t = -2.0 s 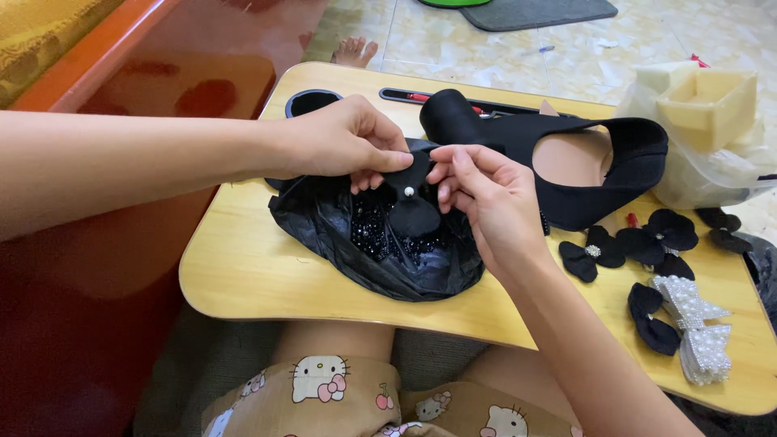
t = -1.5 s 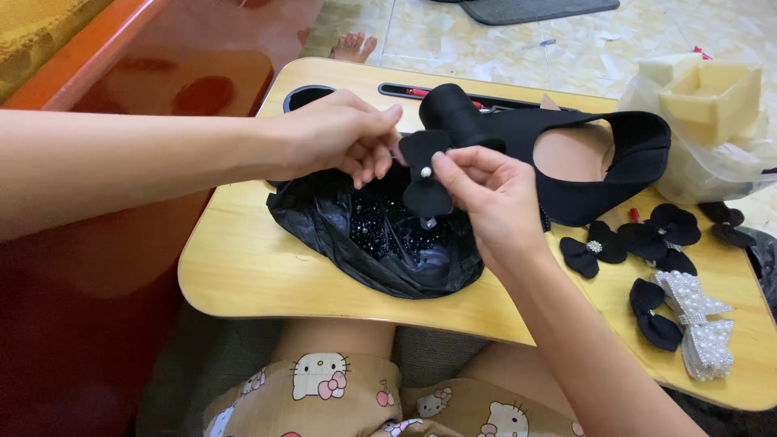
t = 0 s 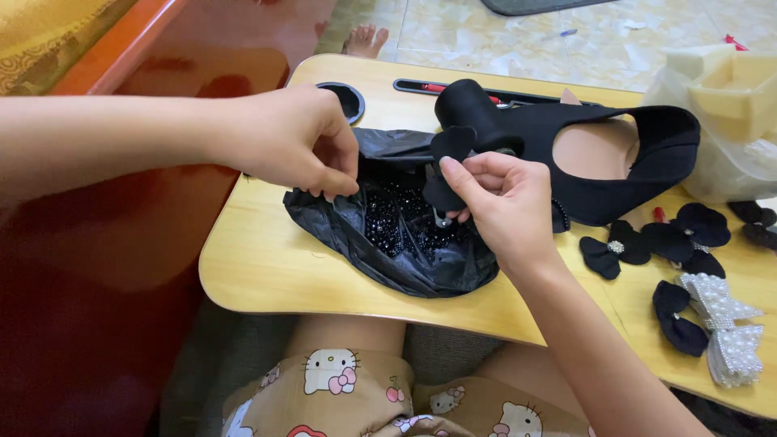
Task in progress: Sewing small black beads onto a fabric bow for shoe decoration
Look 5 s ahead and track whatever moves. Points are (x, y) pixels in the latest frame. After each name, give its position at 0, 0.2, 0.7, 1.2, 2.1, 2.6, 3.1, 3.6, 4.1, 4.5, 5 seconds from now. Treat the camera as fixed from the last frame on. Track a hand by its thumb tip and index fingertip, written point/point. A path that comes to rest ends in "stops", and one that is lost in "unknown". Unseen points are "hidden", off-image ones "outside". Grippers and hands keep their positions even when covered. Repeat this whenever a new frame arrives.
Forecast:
black fabric bow with white pearl: (448, 169) (447, 170) (439, 176) (434, 195) (435, 200) (432, 202) (447, 195) (512, 156) (512, 156) (512, 157) (448, 185)
left hand: (340, 191)/(333, 203) (375, 167)/(368, 179) (426, 174)/(430, 168) (412, 190)/(403, 189) (370, 189)/(360, 193) (417, 192)/(415, 189) (432, 177)/(417, 191) (374, 153)/(354, 166) (361, 159)/(344, 177) (353, 163)/(338, 183) (360, 194)/(367, 177)
right hand: (450, 167)/(449, 179) (450, 170)/(451, 181) (439, 173)/(440, 188) (424, 179)/(424, 180) (425, 186)/(426, 183) (423, 185)/(422, 193) (447, 169)/(435, 179) (526, 133)/(503, 143) (528, 132)/(499, 140) (530, 133)/(499, 141) (458, 158)/(443, 170)

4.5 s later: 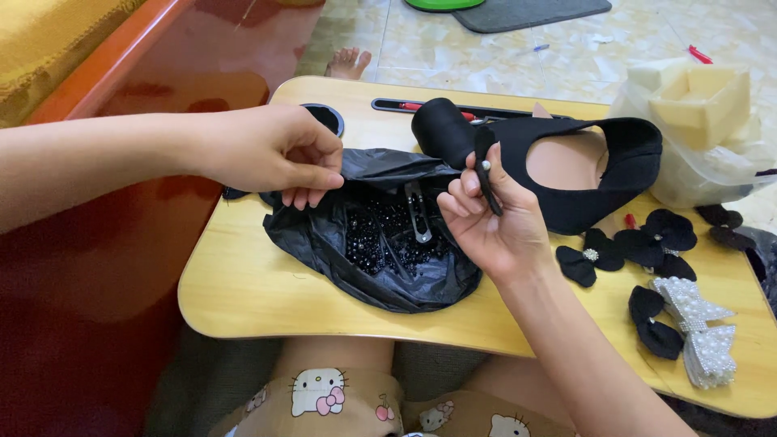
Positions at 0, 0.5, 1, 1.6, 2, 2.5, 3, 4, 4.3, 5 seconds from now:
black fabric bow with white pearl: (486, 169) (426, 197) (396, 224) (406, 227) (415, 220) (455, 182) (416, 220) (408, 198) (352, 220) (408, 209)
left hand: (332, 181)/(318, 201) (341, 210)/(348, 193) (378, 210)/(381, 208) (401, 205)/(397, 219) (388, 194)/(383, 204) (278, 210)/(272, 218) (297, 209)/(243, 204) (403, 177)/(383, 194) (353, 207)/(329, 212) (390, 193)/(370, 200)
right hand: (501, 145)/(472, 154) (434, 172)/(421, 184) (384, 209)/(386, 224) (403, 208)/(404, 220) (417, 199)/(409, 208) (467, 164)/(461, 182) (421, 208)/(418, 213) (424, 203)/(430, 214) (481, 182)/(475, 207) (408, 200)/(404, 207)

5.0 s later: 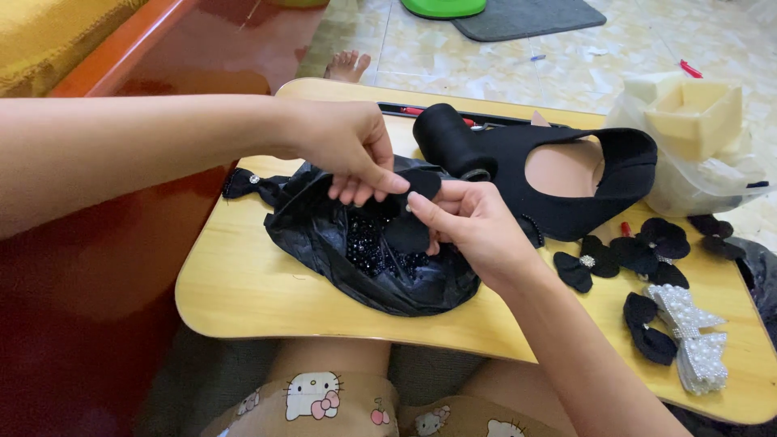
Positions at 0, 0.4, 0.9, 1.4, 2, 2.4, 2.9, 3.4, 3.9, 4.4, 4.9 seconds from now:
black fabric bow with white pearl: (412, 209) (414, 215) (416, 213) (424, 205) (440, 203) (407, 234) (408, 228) (424, 215) (427, 212) (425, 212) (415, 214)
left hand: (395, 192)/(375, 198) (336, 206)/(318, 215) (402, 208)/(400, 216) (406, 193)/(402, 197) (409, 165)/(400, 174) (396, 208)/(400, 211) (316, 199)/(311, 200) (385, 192)/(364, 198) (386, 194)/(362, 200) (384, 190)/(354, 192) (342, 205)/(301, 202)
right hand: (412, 199)/(407, 207) (413, 205)/(412, 213) (422, 206)/(418, 212) (422, 187)/(416, 208) (449, 188)/(441, 207) (409, 223)/(406, 239) (412, 214)/(420, 240) (425, 195)/(439, 231) (430, 194)/(443, 228) (426, 195)/(441, 229) (418, 198)/(427, 227)

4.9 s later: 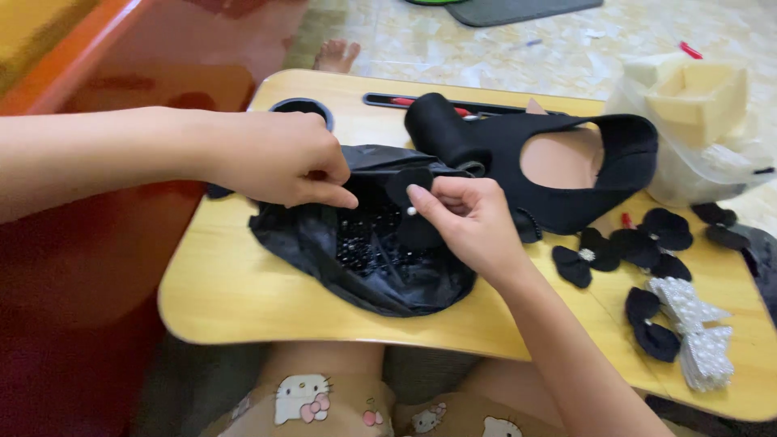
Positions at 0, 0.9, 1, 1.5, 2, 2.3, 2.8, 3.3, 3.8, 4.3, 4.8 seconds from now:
black fabric bow with white pearl: (414, 210) (421, 214) (423, 212) (430, 208) (450, 198) (448, 200) (449, 199) (448, 197) (454, 196) (465, 194) (405, 189)
left hand: (339, 201)/(298, 198) (346, 215)/(336, 208) (341, 218)/(332, 209) (330, 248)/(323, 243) (331, 248)/(321, 245) (336, 227)/(321, 225) (333, 225)/(318, 222) (312, 219)/(301, 216) (327, 228)/(318, 227) (300, 173)/(290, 177) (396, 218)/(390, 209)
right hand: (417, 194)/(426, 224) (423, 195)/(438, 228) (428, 196)/(440, 228) (434, 189)/(450, 222) (453, 179)/(468, 215) (452, 182)/(465, 216) (452, 182)/(467, 216) (453, 180)/(466, 212) (456, 177)/(467, 210) (466, 175)/(483, 210) (404, 169)/(411, 202)

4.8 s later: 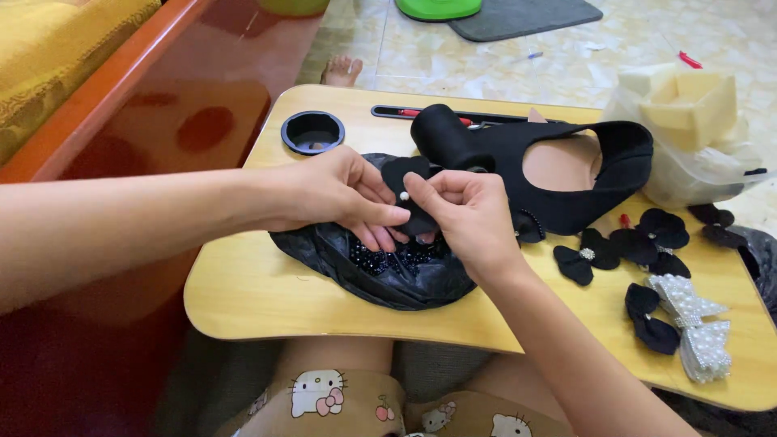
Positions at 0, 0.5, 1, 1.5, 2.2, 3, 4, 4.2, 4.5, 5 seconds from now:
black fabric bow with white pearl: (408, 195) (405, 194) (403, 199) (397, 201) (408, 212) (403, 206) (435, 196) (434, 195) (430, 196) (427, 196)
left hand: (400, 223)/(394, 215) (394, 218)/(390, 216) (389, 218)/(386, 216) (388, 215)/(385, 216) (397, 230)/(393, 231) (395, 224)/(389, 228) (371, 225)/(353, 236) (362, 227)/(345, 238) (395, 205)/(380, 224) (413, 192)/(416, 195)
right hand: (407, 176)/(414, 207) (424, 182)/(422, 177) (426, 196)/(419, 200) (410, 205)/(407, 202) (413, 217)/(411, 218) (410, 211)/(406, 217) (434, 196)/(443, 216) (433, 195)/(443, 215) (428, 194)/(439, 221) (428, 189)/(431, 215)

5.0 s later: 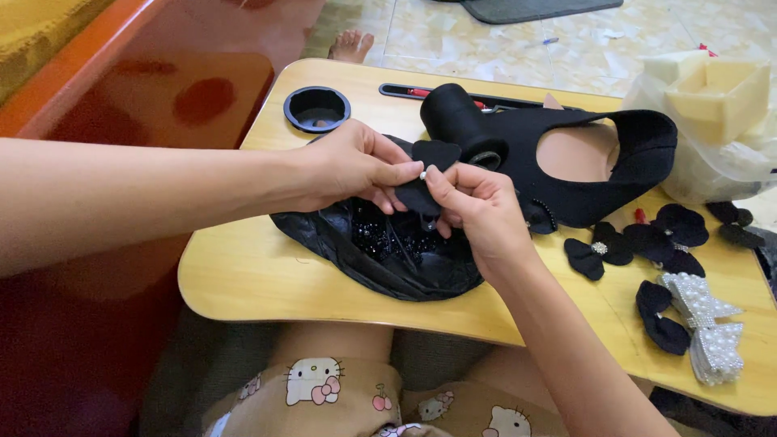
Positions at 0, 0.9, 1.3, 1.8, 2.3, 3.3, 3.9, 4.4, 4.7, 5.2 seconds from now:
black fabric bow with white pearl: (426, 177) (429, 171) (456, 160) (436, 165) (436, 165) (430, 174) (430, 177) (476, 152) (437, 165) (430, 165)
left hand: (411, 173)/(414, 176) (415, 163)/(408, 177) (405, 140)/(400, 164) (414, 169)/(417, 172) (421, 147)/(415, 178) (416, 182)/(415, 181) (424, 183)/(412, 201) (420, 176)/(399, 190) (418, 168)/(420, 179) (413, 174)/(411, 181)
right hand: (427, 169)/(429, 197) (423, 173)/(420, 198) (457, 150)/(449, 177) (433, 169)/(428, 194) (432, 168)/(429, 195) (428, 184)/(428, 203) (428, 184)/(426, 204) (474, 146)/(465, 171) (433, 172)/(429, 192) (427, 173)/(423, 194)

